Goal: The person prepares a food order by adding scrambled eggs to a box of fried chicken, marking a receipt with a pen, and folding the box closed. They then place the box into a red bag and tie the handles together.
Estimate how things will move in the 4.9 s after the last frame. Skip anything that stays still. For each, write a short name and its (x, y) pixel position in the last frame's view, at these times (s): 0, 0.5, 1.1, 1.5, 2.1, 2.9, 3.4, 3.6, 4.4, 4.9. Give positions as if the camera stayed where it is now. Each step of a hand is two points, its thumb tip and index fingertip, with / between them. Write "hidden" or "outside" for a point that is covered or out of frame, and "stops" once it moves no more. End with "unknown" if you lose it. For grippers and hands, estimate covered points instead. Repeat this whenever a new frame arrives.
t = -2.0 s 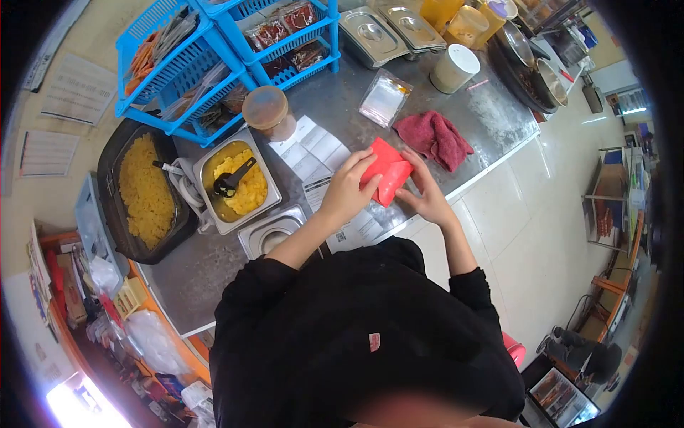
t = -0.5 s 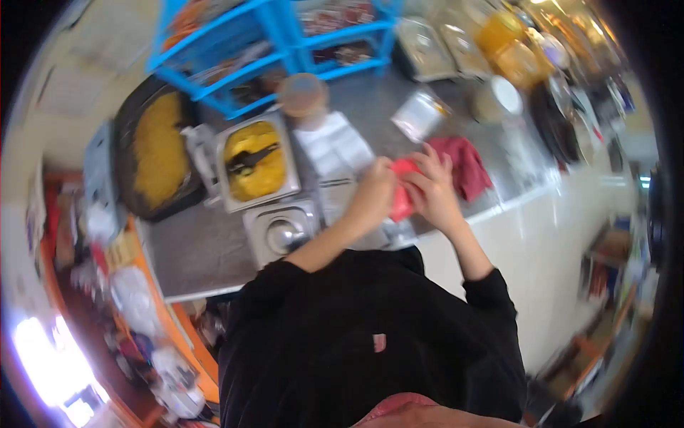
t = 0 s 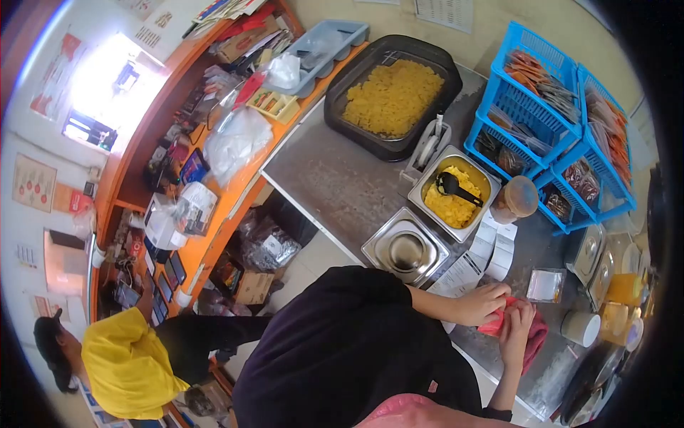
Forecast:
left hand: (493, 319)/(499, 307) (497, 316)/(498, 311) (433, 314)/(438, 308) (423, 322)/(430, 314) (397, 352)/(421, 331) (307, 305)/(309, 295) (314, 291)/(323, 280) (373, 373)/(399, 356) (442, 315)/(453, 300) (462, 292)/(473, 276)
right hand: (506, 320)/(508, 313) (508, 319)/(509, 311) (443, 342)/(450, 343) (429, 343)/(431, 347) (436, 333)/(413, 311) (401, 379)/(407, 377) (420, 381)/(423, 376) (394, 320)/(377, 310) (477, 334)/(506, 294) (514, 271)/(521, 270)

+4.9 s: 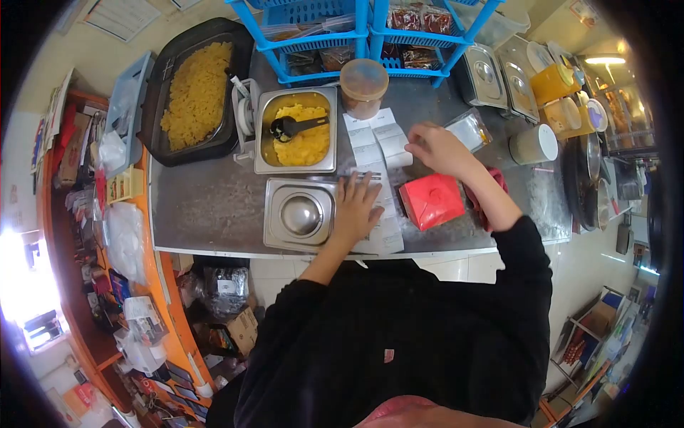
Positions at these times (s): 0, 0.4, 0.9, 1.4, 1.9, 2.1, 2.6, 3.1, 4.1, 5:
printed receipt with QR code: (366, 198) (345, 170) (348, 195) stops
white sticker label: (389, 135) (389, 135) (389, 135) (387, 135) (389, 134) (391, 135) (393, 137) (395, 136) (434, 193) (438, 194)
left hand: (380, 208)/(377, 186) (363, 186)/(349, 164) (357, 187)/(342, 168) (389, 149)/(367, 124) (391, 149)/(368, 122) (389, 148)/(377, 121) (391, 150)/(377, 122) (392, 150)/(378, 120) (427, 209)/(436, 194) (439, 233)/(451, 203)
right hand: (411, 152)/(419, 145) (400, 137)/(409, 135) (401, 134)/(407, 128) (401, 138)/(405, 128) (397, 126)/(396, 118) (399, 126)/(398, 119) (401, 126)/(399, 120) (404, 123)/(404, 121) (444, 200)/(448, 211) (449, 222)/(462, 202)

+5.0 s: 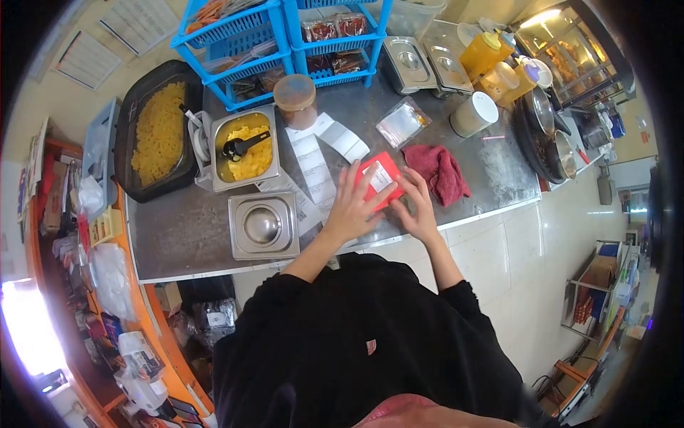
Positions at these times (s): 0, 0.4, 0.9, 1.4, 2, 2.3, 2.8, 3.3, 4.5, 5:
red food box: (378, 180) (373, 183) (380, 186) (211, 251) (145, 227) stops
red tote bag: hidden hidden hidden hidden (43, 194) (43, 194) (43, 194) (43, 194) (45, 211) (39, 201)
white sticker label: (377, 177) (373, 176) (381, 182) (205, 248) (137, 229) stops
left hand: (385, 211)/(387, 179) (380, 207)/(386, 186) (380, 211)/(346, 166) (230, 261)/(175, 266) (145, 243)/(121, 237) (145, 245)/(124, 238) (88, 283)/(91, 257) (55, 197)/(49, 198) (55, 198)/(49, 210) (67, 201)/(54, 214)
right hand: (393, 200)/(400, 177) (398, 200)/(394, 182) (392, 206)/(392, 146) (328, 238)/(314, 223) (155, 287)/(160, 282) (145, 266)/(140, 256) (106, 294)/(98, 279) (105, 283)/(98, 271) (103, 256)/(99, 245) (104, 254)/(97, 246)

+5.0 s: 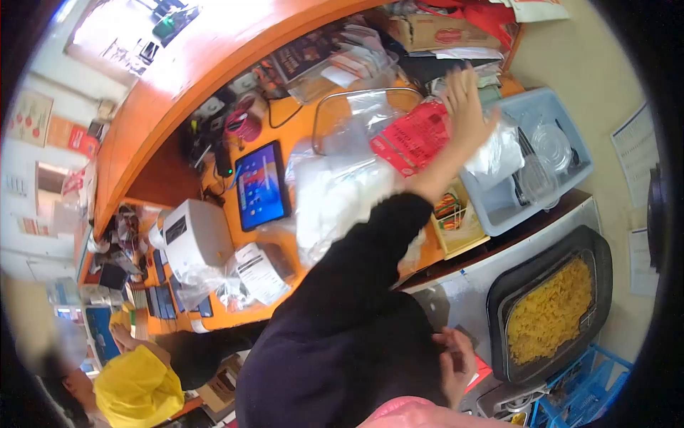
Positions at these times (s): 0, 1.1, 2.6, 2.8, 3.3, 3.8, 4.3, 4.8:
red tote bag: (481, 16) (496, 20) (513, 16) (507, 26) (511, 62) (509, 95) (555, 247) (415, 372)
left hand: (495, 113)/(466, 70) (524, 70)/(523, 40) (514, 32)/(513, 23) (515, 48)/(517, 43) (495, 95)/(515, 102) (483, 115)/(506, 118) (556, 131)/(561, 96) (341, 344)/(356, 321)
right hand: (441, 357)/(455, 332) (451, 305)/(457, 275) unknown

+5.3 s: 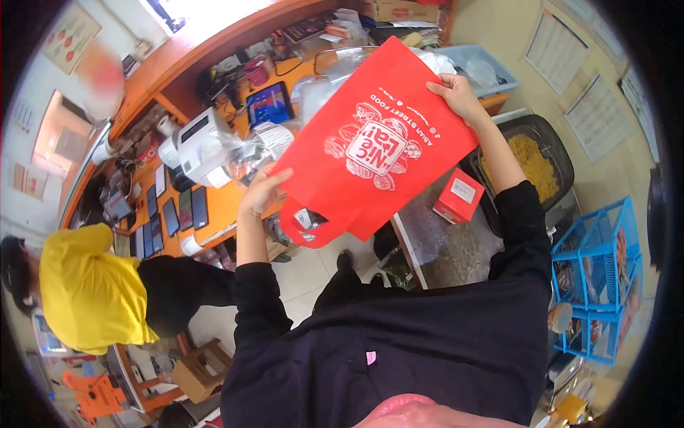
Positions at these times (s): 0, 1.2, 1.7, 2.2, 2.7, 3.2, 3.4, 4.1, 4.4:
red food box: (458, 197) (452, 199) (286, 198) (226, 220) (405, 179) (404, 180) (404, 180) (403, 180) (364, 186)
red tote bag: (374, 144) (164, 259) (155, 247) (184, 260) (286, 242) (305, 228) (289, 230) (296, 244) (310, 247)
white sticker label: (463, 190) hidden (285, 187) (217, 210) (322, 187) (408, 172) (408, 172) (392, 175) (382, 177)
left hand: (285, 168)/(291, 154) (158, 254)/(162, 241) (133, 236)/(138, 223) (163, 240)/(168, 227) (264, 211)/(268, 211) (270, 226)/(274, 228) (246, 248)/(241, 242) (283, 274)/(281, 223) (309, 279)/(290, 226)
right hand: (425, 83)/(421, 84) (452, 218)/(445, 162) (310, 215)/(272, 163) (253, 233)/(210, 196) (411, 197)/(401, 148) (320, 204)/(322, 198) (318, 190)/(319, 184) (403, 196)/(395, 150) (374, 215)/(376, 154)

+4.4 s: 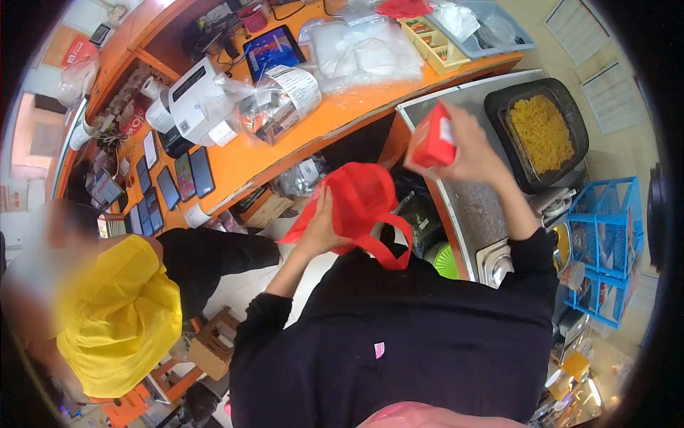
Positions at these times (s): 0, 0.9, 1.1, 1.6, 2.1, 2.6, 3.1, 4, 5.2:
red food box: (433, 139) (428, 192) (478, 173) (462, 135) (455, 116) (469, 121) (469, 121) hidden hidden
red tote bag: (353, 205) (430, 205) (491, 180) (483, 158) (475, 124) (510, 105) (481, 118) (494, 134) (494, 134)
white sticker label: (447, 131) hidden hidden hidden hidden (471, 116) (471, 116) hidden hidden
left hand: (353, 242)/(326, 184) (382, 243)/(390, 163) (441, 223)/(437, 147) (458, 179)/(447, 110) (449, 136)/(434, 74) (456, 99)/(446, 50) (443, 105)/(446, 104) (494, 302)/(509, 299) (491, 281)/(516, 271)
right hand: (436, 170)/(439, 105) (426, 205)/(411, 160) (489, 189)/(483, 145) (465, 156)/(475, 113) (456, 138)/(461, 91) (547, 93)/(542, 90) (500, 142)/(494, 128) (510, 333)/(510, 336) (517, 320)/(521, 320)

